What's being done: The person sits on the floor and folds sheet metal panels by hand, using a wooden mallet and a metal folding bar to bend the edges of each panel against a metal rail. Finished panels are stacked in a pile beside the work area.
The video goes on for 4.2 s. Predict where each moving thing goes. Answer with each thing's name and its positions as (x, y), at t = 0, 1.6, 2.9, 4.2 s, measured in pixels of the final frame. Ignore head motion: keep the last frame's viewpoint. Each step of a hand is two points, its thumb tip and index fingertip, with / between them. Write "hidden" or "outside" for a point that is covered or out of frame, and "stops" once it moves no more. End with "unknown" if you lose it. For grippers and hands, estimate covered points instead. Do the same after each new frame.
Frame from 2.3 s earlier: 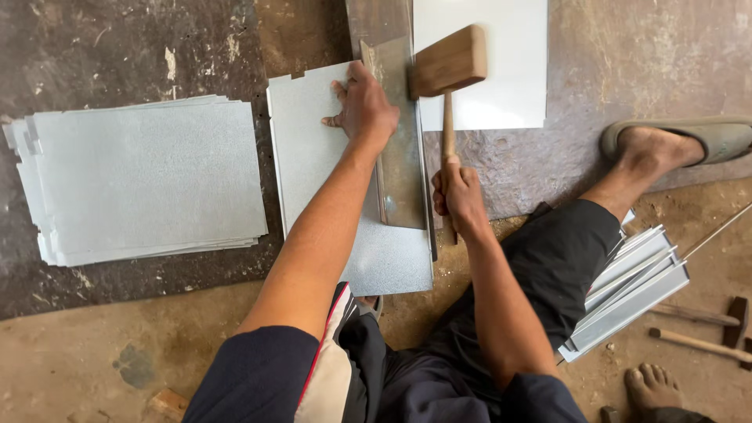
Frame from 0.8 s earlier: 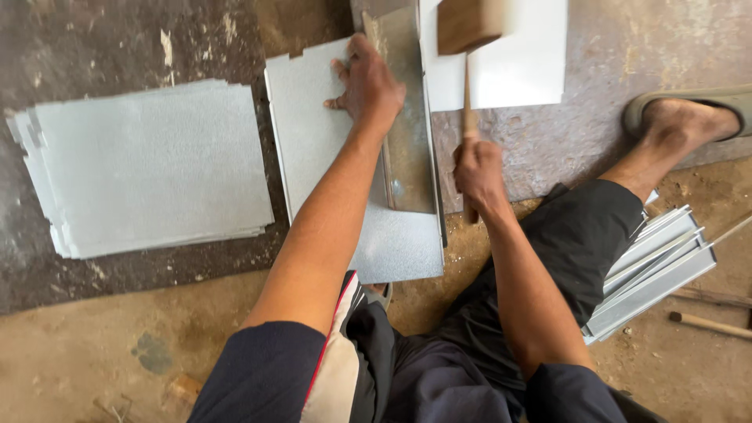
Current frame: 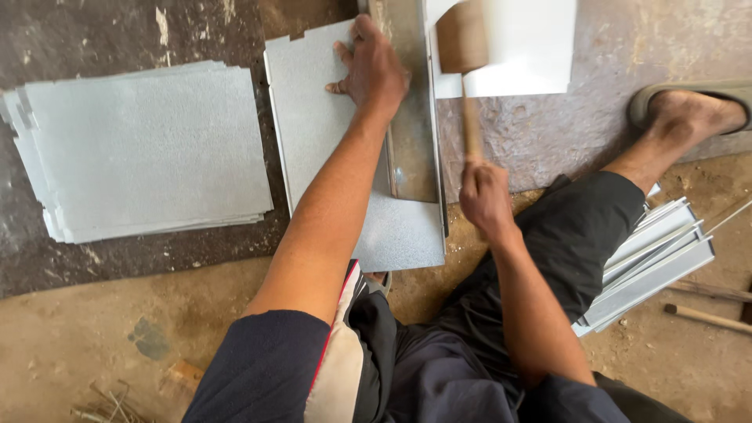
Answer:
wooden mallet: (463, 38) (488, 157) stops
metal folding bar: (410, 106) (219, 257) (240, 329) (203, 292)
notched sheet metal panel: (335, 147) (339, 152) (222, 54) (341, 101)
left hand: (399, 69)/(364, 28) (232, 256)/(216, 259) (108, 40)/(101, 39) (185, 275)/(171, 277)
right hand: (478, 149)/(470, 180) (477, 227)/(473, 227) (498, 220)/(487, 221) (437, 155)/(429, 140)

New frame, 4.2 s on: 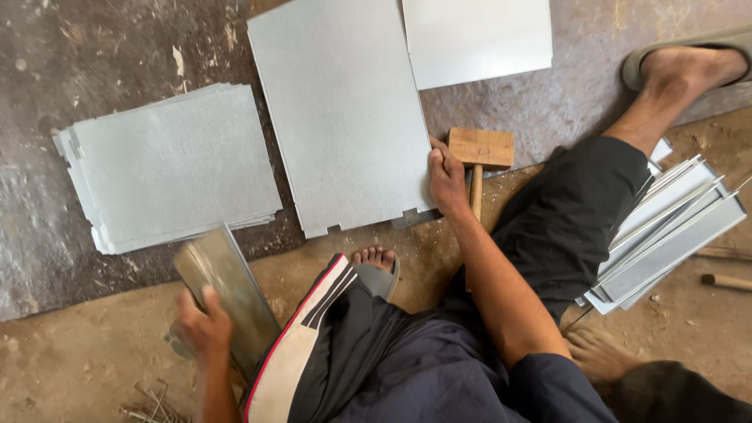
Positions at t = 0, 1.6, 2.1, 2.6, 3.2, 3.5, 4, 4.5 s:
wooden mallet: (481, 148) (499, 147) (507, 182) (468, 183) (538, 147) (513, 85) outside outside
metal folding bar: (230, 303) hidden (410, 149) (410, 147) (402, 106) (401, 108) stops
notched sheet metal panel: (341, 112) hidden (329, 131) (332, 130) (330, 109) (334, 110) (339, 111) (342, 111)
right hand: (435, 149)/(426, 136) (491, 236)/(478, 259) (476, 270)/(467, 297) (466, 271)/(465, 290) (497, 246)/(475, 267) (479, 192)/(467, 215) (466, 116)/(458, 145) (463, 88)/(458, 120)

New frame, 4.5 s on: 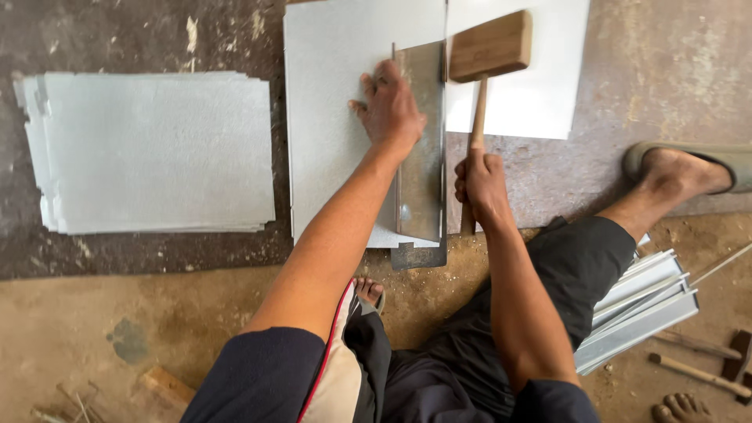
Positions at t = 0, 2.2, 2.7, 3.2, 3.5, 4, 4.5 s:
wooden mallet: (490, 47) (536, 175) (484, 202) (489, 193) (444, 198) (494, 126) (492, 153)
metal folding bar: (422, 143) hidden hidden (426, 154) (421, 131) (422, 97) (416, 131)
notched sheet metal panel: (356, 127) hidden hidden (350, 140) (353, 116) (353, 112) (348, 153)
right hand: (486, 140)/(474, 169) (487, 265)/(466, 283) (460, 290)/(457, 311) (474, 274)/(468, 300) (453, 271)/(449, 309) (431, 221)/(451, 245) (441, 239)/(459, 262)

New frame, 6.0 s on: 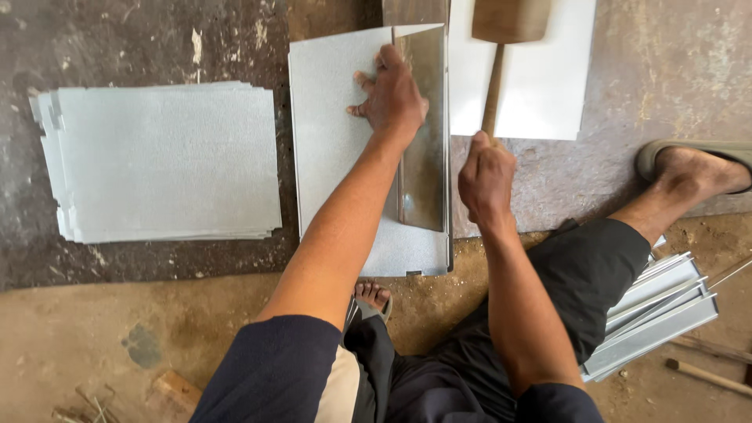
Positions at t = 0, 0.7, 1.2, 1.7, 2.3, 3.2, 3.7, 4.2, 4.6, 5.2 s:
wooden mallet: (511, 16) (535, 96) (501, 188) (507, 204) stops
metal folding bar: (423, 132) (426, 131) (366, 126) (266, 306) (259, 321) (259, 321) (259, 321) (259, 321) (259, 321) (264, 308)
notched sheet metal panel: (358, 150) (361, 147) (402, 146) (346, 149) (394, 161) (185, 170) stops
notched sheet metal panel: (521, 65) (521, 65) (521, 65) (521, 65) (521, 65) (521, 65) (521, 65) (538, 79) (596, 109) (456, 155)
left hand: (421, 100)/(391, 57) (420, 95)/(393, 54) (342, 81)/(323, 37) (264, 292)/(251, 273) (307, 214)/(304, 204) (203, 183)/(168, 152) (428, 213)/(430, 185) (451, 230)/(449, 199) (455, 209)/(453, 180) (259, 318)/(242, 309)
right hand: (480, 130)/(474, 165) (496, 194)/(472, 224) (492, 251)/(479, 273) (399, 211)/(409, 218) (440, 238)/(437, 241) (348, 241)/(346, 232) (555, 141)/(572, 146) (606, 112)/(601, 120) (644, 156)/(641, 159) (522, 200)/(515, 192)

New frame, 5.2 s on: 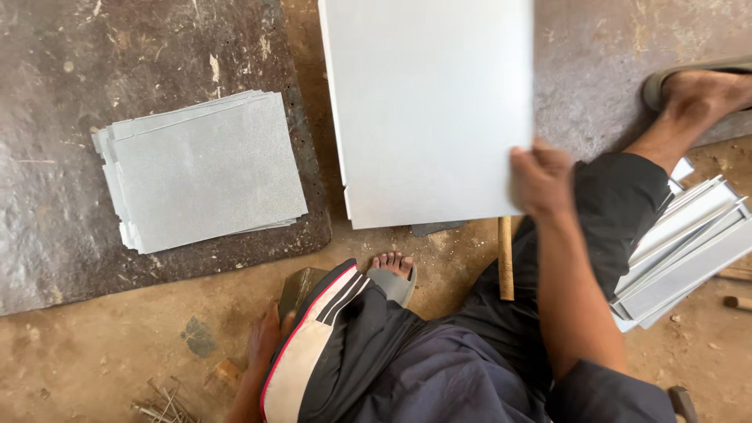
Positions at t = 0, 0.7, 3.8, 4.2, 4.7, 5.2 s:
wooden mallet: (505, 253) (505, 253) (478, 177) (555, 138) (521, 64) (477, 16)
metal folding bar: (296, 301) (359, 142) (429, 153) (425, 133) (419, 121) (417, 112)
notched sheet metal panel: (429, 103) (386, 112) (361, 121) (354, 126) (351, 114) (356, 99)
left hand: (294, 312)/(278, 307) (337, 126)/(331, 116) (428, 107)/(429, 72) (395, 84)/(381, 51) (396, 87)/(372, 49) (399, 87)/(373, 50)
right hand: (520, 152)/(511, 146) (453, 161)/(452, 128) (480, 274)/(484, 298) (507, 242)/(486, 267) (494, 171)/(480, 200) (482, 121)/(473, 149)

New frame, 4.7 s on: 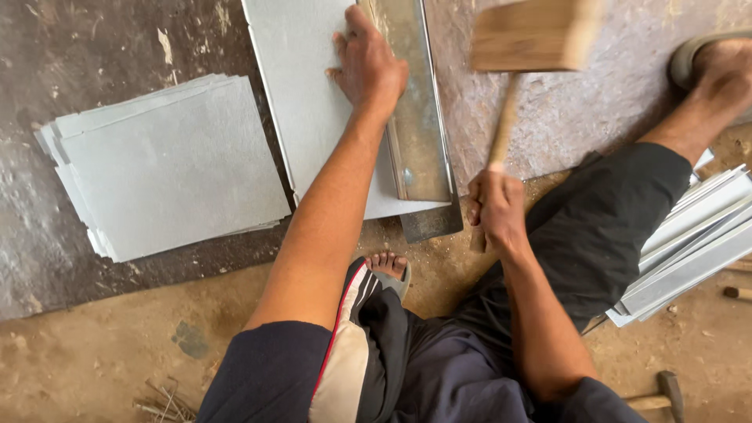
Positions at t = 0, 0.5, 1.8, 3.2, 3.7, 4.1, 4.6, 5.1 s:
wooden mallet: (535, 35) outside outside (529, 119) (570, 138) (493, 125) (513, 82) (495, 67)
metal folding bar: (411, 103) (411, 94) (416, 93) hidden hidden hidden (405, 83) (407, 133)
notched sheet metal panel: (331, 100) (339, 84) (340, 95) hidden hidden hidden (336, 79) (341, 75)
right hand: (497, 160)/(480, 192) (485, 101)/(474, 134) (481, 129)/(480, 165) (513, 230)/(493, 259) (507, 245)/(495, 271) (495, 231)/(495, 262) (464, 204)/(476, 225) (452, 185)/(476, 208)

